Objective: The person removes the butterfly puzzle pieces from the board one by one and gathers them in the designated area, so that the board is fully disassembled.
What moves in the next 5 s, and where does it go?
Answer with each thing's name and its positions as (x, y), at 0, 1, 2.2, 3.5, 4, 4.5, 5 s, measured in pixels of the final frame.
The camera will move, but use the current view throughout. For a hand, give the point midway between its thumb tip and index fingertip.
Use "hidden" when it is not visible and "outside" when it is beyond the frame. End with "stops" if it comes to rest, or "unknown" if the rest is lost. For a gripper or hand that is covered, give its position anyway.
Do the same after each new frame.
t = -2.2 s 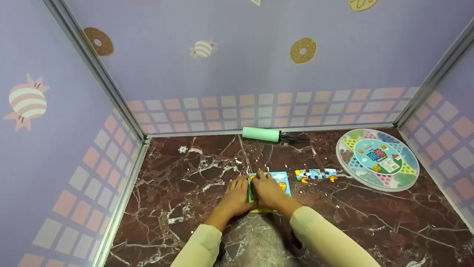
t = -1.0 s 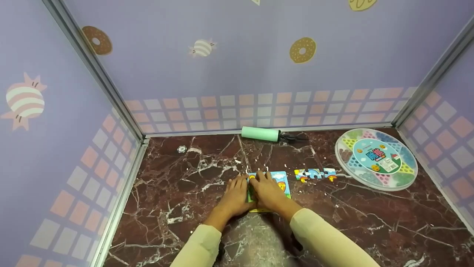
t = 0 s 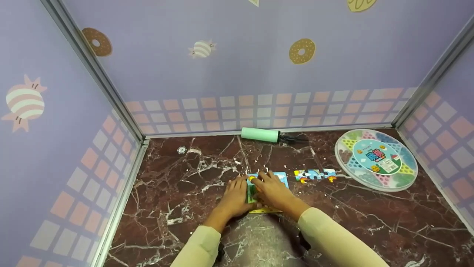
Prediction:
puzzle piece with green trees and yellow wing: (253, 192) (282, 188) (302, 188) stops
right hand: (250, 185) (277, 187) (296, 189) (294, 187) (276, 188) (266, 189) (261, 188)

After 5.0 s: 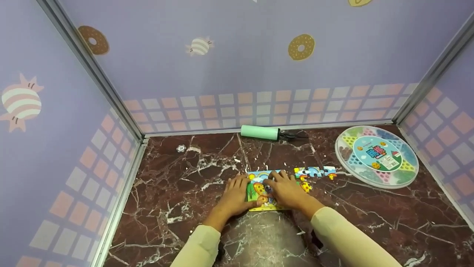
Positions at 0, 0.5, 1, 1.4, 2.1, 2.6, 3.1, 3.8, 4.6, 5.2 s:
puzzle piece with purple butterfly face: (267, 190) (267, 190) (266, 190) (266, 191) (266, 190) (268, 190) (268, 190) (270, 190) (271, 190) (283, 188)
right hand: (261, 186) (262, 188) (261, 188) (261, 188) (261, 188) (260, 187) (259, 188) (260, 188) (266, 192) (277, 189)

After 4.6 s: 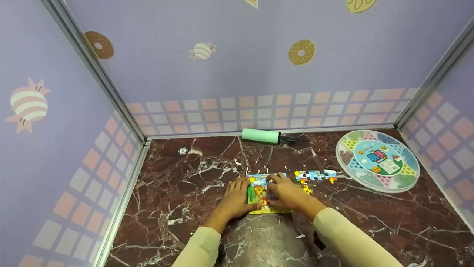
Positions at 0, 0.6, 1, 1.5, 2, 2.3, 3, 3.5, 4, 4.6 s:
puzzle piece with purple butterfly face: (271, 193) (283, 191) (297, 189) (311, 190) (322, 191) stops
right hand: (266, 195) (277, 192) (291, 190) (306, 190) (316, 192) (316, 193) (316, 193) (316, 193) (312, 190) (287, 187)

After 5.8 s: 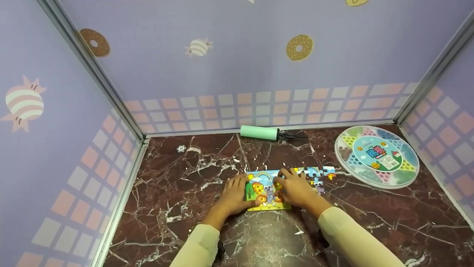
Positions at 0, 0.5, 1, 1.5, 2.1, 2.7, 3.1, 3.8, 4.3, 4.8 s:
puzzle piece with yellow wing and blue sky: (279, 188) (278, 187) (278, 188) (278, 188) (278, 189) (278, 187) (279, 187) (279, 187) (284, 185) (299, 182)
right hand: (271, 185) (272, 186) (272, 189) (273, 190) (271, 187) (270, 187) (270, 189) (271, 188) (278, 178) (291, 177)

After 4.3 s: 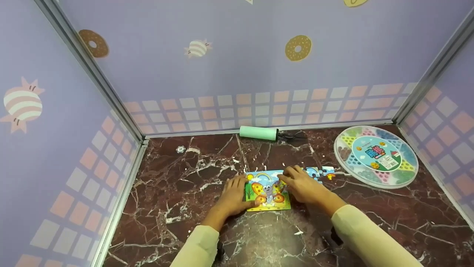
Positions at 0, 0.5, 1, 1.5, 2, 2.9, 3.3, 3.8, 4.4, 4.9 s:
puzzle piece with yellow wing and blue sky: (283, 185) (299, 182) (317, 182) (331, 183) stops
right hand: (278, 179) (291, 177) (309, 178) (325, 179) (330, 186) (306, 182) (278, 189) (254, 196) (251, 198) (249, 199)

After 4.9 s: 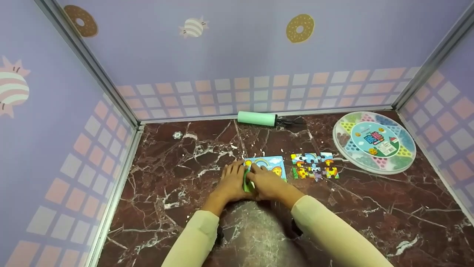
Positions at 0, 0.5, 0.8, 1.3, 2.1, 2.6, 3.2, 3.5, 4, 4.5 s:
green corner puzzle piece with orange wing: (249, 187) (249, 187) (249, 187) (251, 186) (281, 180) (296, 183) (302, 188) (302, 188) (301, 188) hidden
right hand: (247, 185) (248, 186) (248, 185) (253, 185) (278, 181) (292, 185) (299, 189) (299, 188) (297, 188) (282, 184)

